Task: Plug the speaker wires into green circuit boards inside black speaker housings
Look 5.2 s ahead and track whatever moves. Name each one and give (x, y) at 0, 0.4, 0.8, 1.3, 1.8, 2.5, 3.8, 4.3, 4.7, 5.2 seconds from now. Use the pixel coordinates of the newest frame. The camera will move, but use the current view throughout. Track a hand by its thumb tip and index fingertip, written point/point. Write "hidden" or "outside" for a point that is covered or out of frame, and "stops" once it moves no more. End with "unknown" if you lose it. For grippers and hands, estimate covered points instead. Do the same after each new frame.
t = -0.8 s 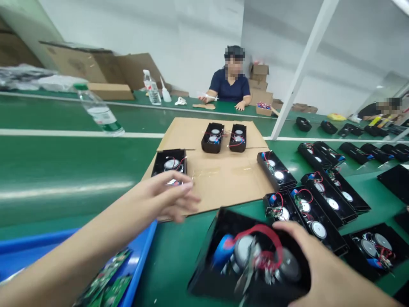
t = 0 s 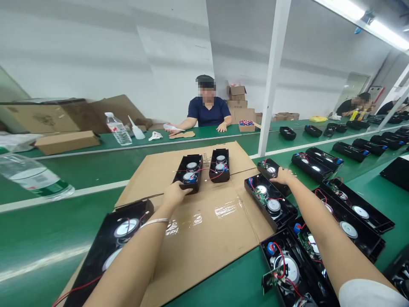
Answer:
black speaker housing: (273, 175) (283, 185) stops
black speaker housing: (189, 172) (172, 232) outside hidden hidden hidden outside outside stops
left hand: (192, 189)/(188, 188) (152, 256)/(145, 262) unknown
right hand: (271, 179)/(280, 170) (262, 193)/(257, 174) outside unknown

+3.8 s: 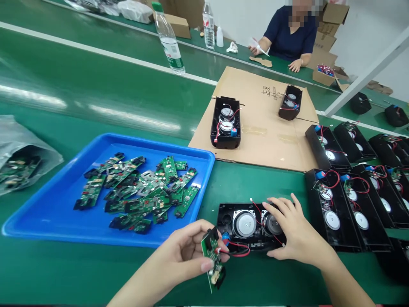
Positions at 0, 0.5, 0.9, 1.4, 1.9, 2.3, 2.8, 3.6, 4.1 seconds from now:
green circuit board: (213, 258) (234, 233) (238, 223) (233, 222) (232, 224) (233, 224) (236, 227) (225, 223) (240, 225)
left hand: (219, 261)/(219, 244) (237, 236)/(234, 224) (239, 227)/(235, 215) (235, 224)/(232, 218) (237, 224)/(235, 219) (238, 225)/(241, 217) (236, 228)/(247, 222) (227, 222)/(224, 221) (244, 222)/(242, 221)
right hand: (267, 254)/(260, 206) (269, 248)/(267, 238) (265, 242)/(259, 246) (262, 222)/(256, 223) (252, 227)/(246, 232) (250, 228)/(245, 234) (250, 221)/(247, 230) (256, 218)/(250, 215) (258, 226)/(251, 233)

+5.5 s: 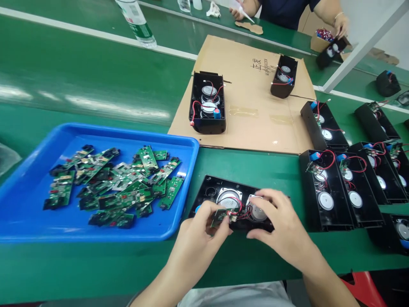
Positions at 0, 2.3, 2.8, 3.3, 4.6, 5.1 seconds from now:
black speaker housing: (242, 207) outside hidden hidden hidden hidden
black speaker housing: (284, 77) (292, 75) (262, 117) (255, 166) (253, 215) (253, 215)
green circuit board: hidden hidden hidden hidden (171, 212) (165, 222)
right hand: (247, 230)/(246, 201) (275, 94)/(278, 89) (284, 116)/(272, 118) (267, 170)/(272, 181) (188, 215)/(185, 215) (196, 214)/(193, 220)

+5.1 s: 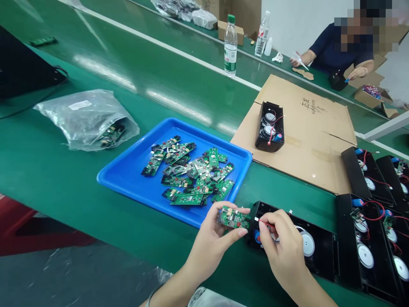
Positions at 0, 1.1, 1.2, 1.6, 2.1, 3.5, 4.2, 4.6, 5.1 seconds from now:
green circuit board: (235, 219) (253, 221) (255, 221) (247, 233) (244, 260) (284, 247) (279, 244) (273, 238) (281, 241)
left hand: (247, 227)/(235, 211) (251, 239)/(256, 222) (251, 239)/(255, 222) (252, 233)/(250, 218) (252, 262)/(243, 241) (282, 251)/(289, 245) (274, 248)/(282, 241) (274, 238)/(268, 242) (281, 242)/(280, 246)
right hand: (263, 222)/(256, 225) (261, 229)/(253, 230) (262, 229)/(253, 226) (274, 239)/(266, 236) (298, 241)/(292, 244) (296, 249)/(291, 270) (290, 241)/(282, 239) (290, 227)/(285, 232) (294, 245)/(283, 252)

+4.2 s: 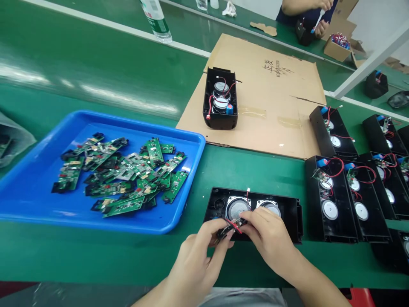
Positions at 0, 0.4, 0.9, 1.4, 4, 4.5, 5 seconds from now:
black speaker housing: (254, 216) (254, 216) (254, 216) (254, 216) (375, 107) (342, 130) (348, 130)
black speaker housing: (220, 98) (220, 98) (220, 98) (220, 98) (225, 99) (234, 142) (245, 198)
green circuit board: (230, 229) (222, 224) (234, 224) (237, 225) hidden hidden hidden
left hand: (226, 234)/(231, 226) (223, 224)/(215, 231) (235, 225)/(232, 230) (240, 226)/(238, 230) (225, 110)/(216, 112) unknown
right hand: (243, 222)/(239, 221) (251, 205)/(246, 211) (252, 224)/(246, 232) (253, 230)/(248, 240) (376, 114)/(407, 103) (342, 128)/(353, 127) unknown

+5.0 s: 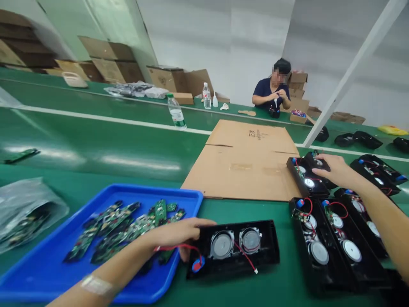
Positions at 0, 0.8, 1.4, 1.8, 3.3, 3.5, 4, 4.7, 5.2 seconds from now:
black speaker housing: (235, 249) (254, 258) stops
left hand: (200, 241)/(221, 231) (177, 258)/(184, 238) (174, 278)/(179, 286) (179, 270)/(172, 306) (168, 289)/outside (166, 291)/outside (178, 272)/(165, 306) (169, 285)/(168, 306) (162, 287)/outside

